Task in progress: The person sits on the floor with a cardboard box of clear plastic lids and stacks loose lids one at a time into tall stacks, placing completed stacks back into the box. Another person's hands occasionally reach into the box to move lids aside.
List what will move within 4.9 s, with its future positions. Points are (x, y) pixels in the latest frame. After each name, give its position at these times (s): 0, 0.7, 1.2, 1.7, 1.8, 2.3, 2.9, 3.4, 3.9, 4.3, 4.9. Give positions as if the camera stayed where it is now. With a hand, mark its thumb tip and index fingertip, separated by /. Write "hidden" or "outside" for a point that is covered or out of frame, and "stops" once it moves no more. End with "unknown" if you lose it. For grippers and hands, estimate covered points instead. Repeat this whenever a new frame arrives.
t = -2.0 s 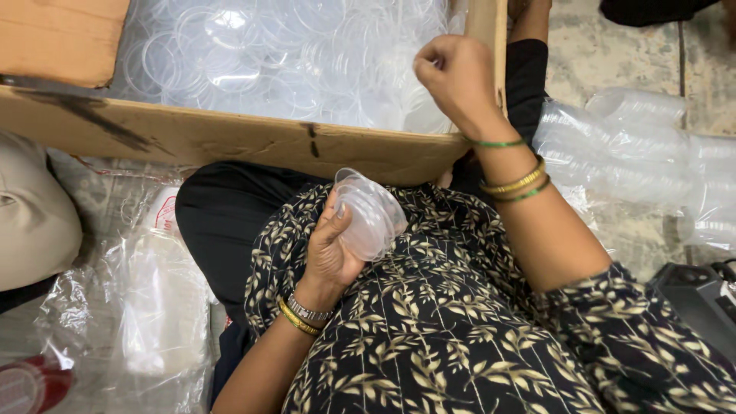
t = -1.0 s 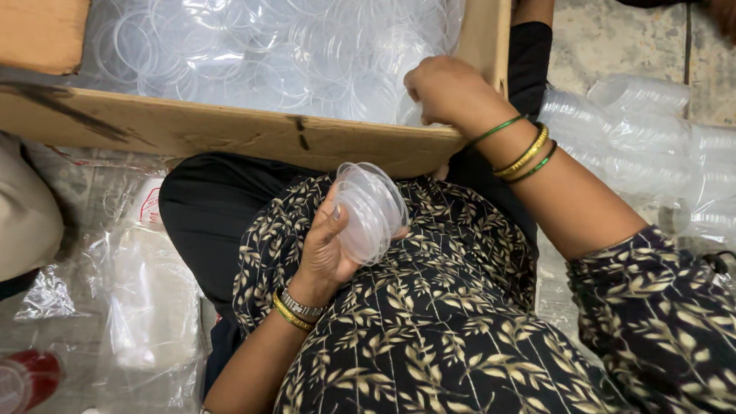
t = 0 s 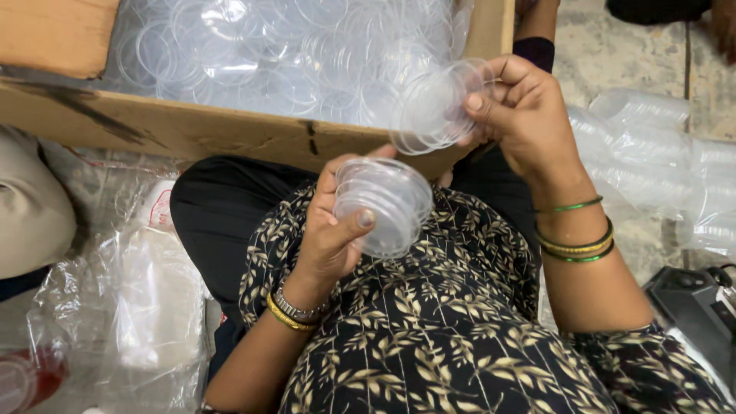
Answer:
stack of clear plastic lids: (383, 207) (398, 216) (396, 211) (359, 190) (356, 192) (362, 196) (370, 205) (386, 217) (378, 216) (380, 220) (385, 219)
few loose clear lids: (440, 107) (438, 142) (433, 162) hidden hidden hidden hidden hidden hidden hidden hidden
clear plastic lid: hidden hidden hidden hidden hidden hidden (451, 59) (431, 155) hidden hidden hidden
few loose clear lids: hidden hidden hidden hidden hidden hidden hidden hidden hidden (438, 73) (455, 128)
left hand: (372, 214)/(366, 160) (406, 230)/(389, 173) (399, 221)/(380, 173) (350, 197)/(335, 160) (342, 197)/(330, 158) (339, 198)/(350, 155) (344, 208)/(359, 167) (358, 216)/(379, 168) (349, 217)/(370, 169) (350, 221)/(377, 180) (354, 234)/(378, 166)
right hand: (470, 96)/(470, 80) (468, 139)/(475, 120) (458, 165)/(463, 150) (450, 55)/(447, 52) (416, 60)/(411, 55) (392, 92)/(395, 80) (450, 63)/(463, 62) (433, 162)/(437, 157) (433, 106)/(433, 87) (461, 74)/(467, 66) (488, 134)/(490, 127)

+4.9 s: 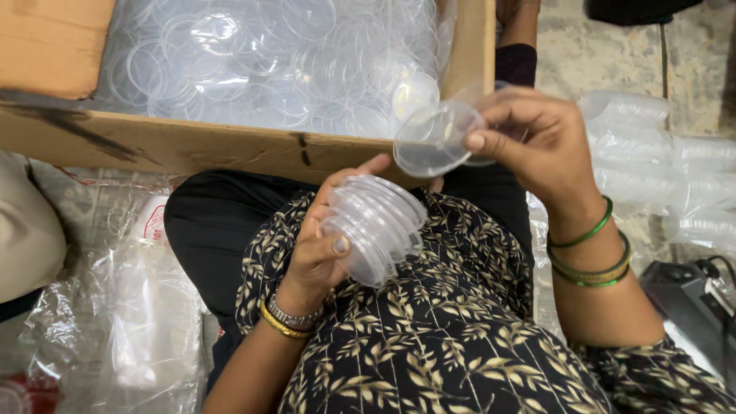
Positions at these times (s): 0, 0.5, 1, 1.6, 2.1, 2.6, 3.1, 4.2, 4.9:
stack of clear plastic lids: (375, 228) (439, 294) (446, 310) (443, 300) (445, 298) (444, 294) (437, 278) (364, 235) (363, 229)
few loose clear lids: (439, 137) (471, 207) (480, 230) (485, 220) (487, 217) (495, 225) (507, 242) hidden hidden
left hand: (345, 243)/(366, 175) (420, 314)/(446, 239) (415, 328)/(450, 249) (417, 316)/(441, 230) (422, 319)/(437, 225) (431, 310)/(439, 229) (413, 283)/(428, 225) (317, 224)/(369, 196) (315, 219)/(365, 188)
right hand: (470, 141)/(472, 134) (477, 222)/(467, 196) (497, 230)/(497, 219) (495, 230)/(498, 205) (473, 258)/(498, 197) (560, 247)/(508, 202) (552, 292)/(506, 226) (430, 104)/(399, 99) (438, 86)/(435, 66)

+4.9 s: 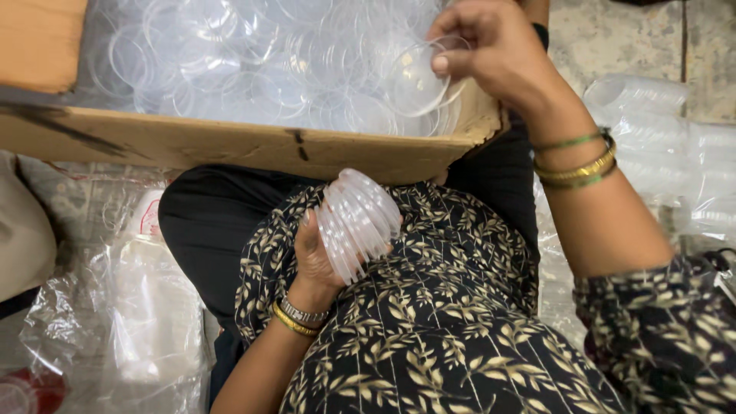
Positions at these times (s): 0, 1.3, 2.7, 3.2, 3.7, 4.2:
stack of clear plastic lids: (357, 224) (366, 224) (553, 275) (671, 269) (657, 256) (563, 271)
few loose clear lids: (423, 77) (442, 168) hidden hidden hidden hidden
clear plastic bag: hidden hidden (604, 192) (580, 181) (582, 190) (596, 194)
left hand: (305, 215)/(359, 180) (319, 216)/(368, 182) (549, 241)/(547, 204) (567, 224)/(557, 219) (548, 247)/(559, 245) (553, 251)/(603, 236)
right hand: (436, 70)/(433, 47) (470, 147)/(475, 125) (539, 293)/(577, 248) (678, 289)/(674, 245) (667, 278)/(655, 234) (574, 283)/(575, 241)

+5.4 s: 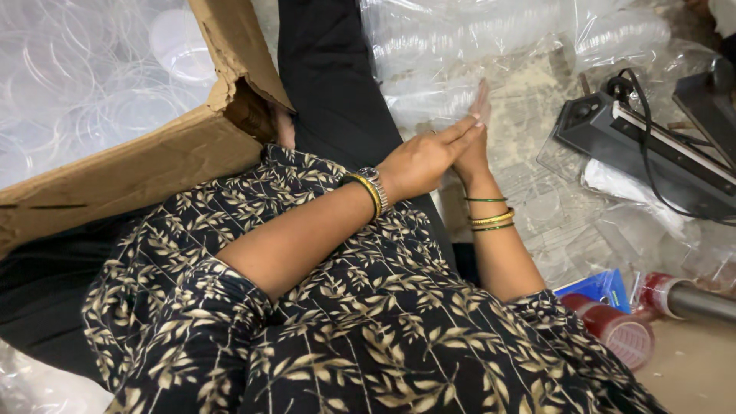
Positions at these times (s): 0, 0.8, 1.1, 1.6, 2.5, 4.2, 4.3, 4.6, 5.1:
stack of clear plastic lids: hidden (451, 95) (436, 86) (425, 81) (421, 70) hidden hidden hidden hidden
clear plastic bag: (431, 75) (426, 70) (420, 66) (414, 60) (414, 41) hidden hidden hidden hidden
left hand: (436, 166)/(480, 126) (432, 77)/(383, 78) (427, 89)/(388, 67) (433, 95)/(390, 64) (427, 152)/(427, 126) unknown
right hand: (424, 123)/(486, 75) (430, 113)/(477, 71) (433, 100)/(461, 61) (429, 100)/(461, 46) (429, 139)/(465, 107) (444, 106)/(448, 101) (410, 40)/(415, 18) (66, 34)/(64, 28) (115, 35)/(105, 23)

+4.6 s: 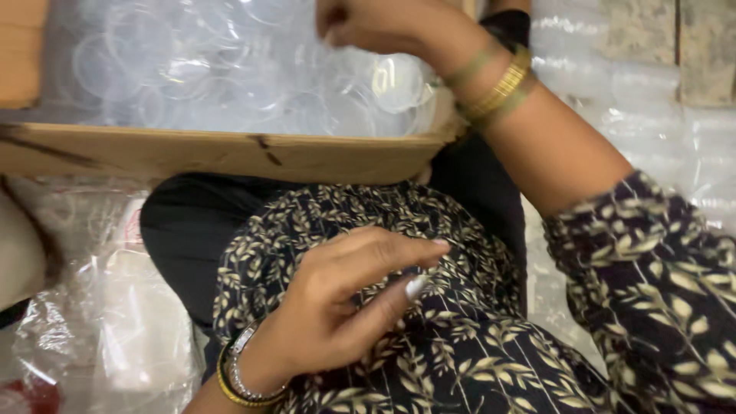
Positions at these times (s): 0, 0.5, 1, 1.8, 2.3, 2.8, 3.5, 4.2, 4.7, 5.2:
stack of clear plastic lids: hidden hidden (319, 37) (247, 26) (246, 17) (261, 29) (265, 19) (254, 22) stops
left hand: (410, 284)/(440, 245) (259, 128)/(256, 94) (310, 44)/(315, 35) (256, 14)/(236, 1) (254, 17)/(235, 9) (267, 30)/outside (265, 14)/outside (255, 14)/outside (249, 17)/(224, 6) (257, 20)/(228, 1)
right hand: (328, 43)/(326, 37) (342, 53)/(339, 41) (345, 52)/(331, 19) outside (365, 40)/(358, 19) outside outside (348, 62)/(350, 66) (353, 50)/(354, 64) unknown

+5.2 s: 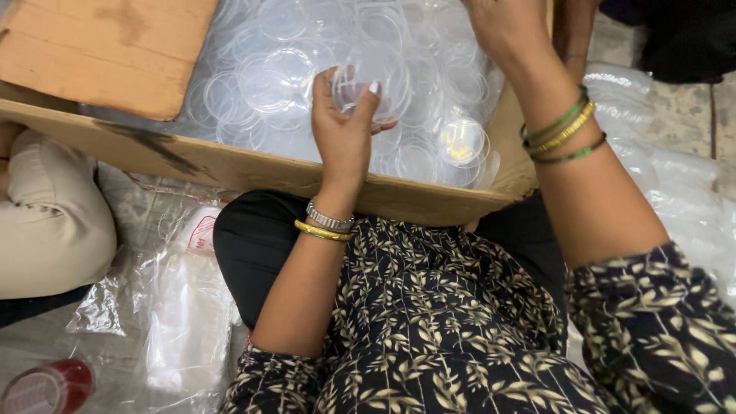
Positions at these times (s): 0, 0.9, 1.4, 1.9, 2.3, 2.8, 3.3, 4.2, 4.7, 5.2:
stack of clear plastic lids: (370, 85) (376, 88) (394, 96) (389, 97) (367, 101) (362, 100) (347, 96) (306, 208) (329, 224) (321, 226)
left hand: (374, 86)/(352, 69) (385, 98)/(368, 64) (401, 108)/(380, 83) (401, 108)/(379, 83) (388, 96)/(365, 80) (373, 92)/(354, 69) (363, 92)/(342, 75) (296, 218)/(303, 180) (319, 223)/(325, 196) (308, 228)/(325, 201)

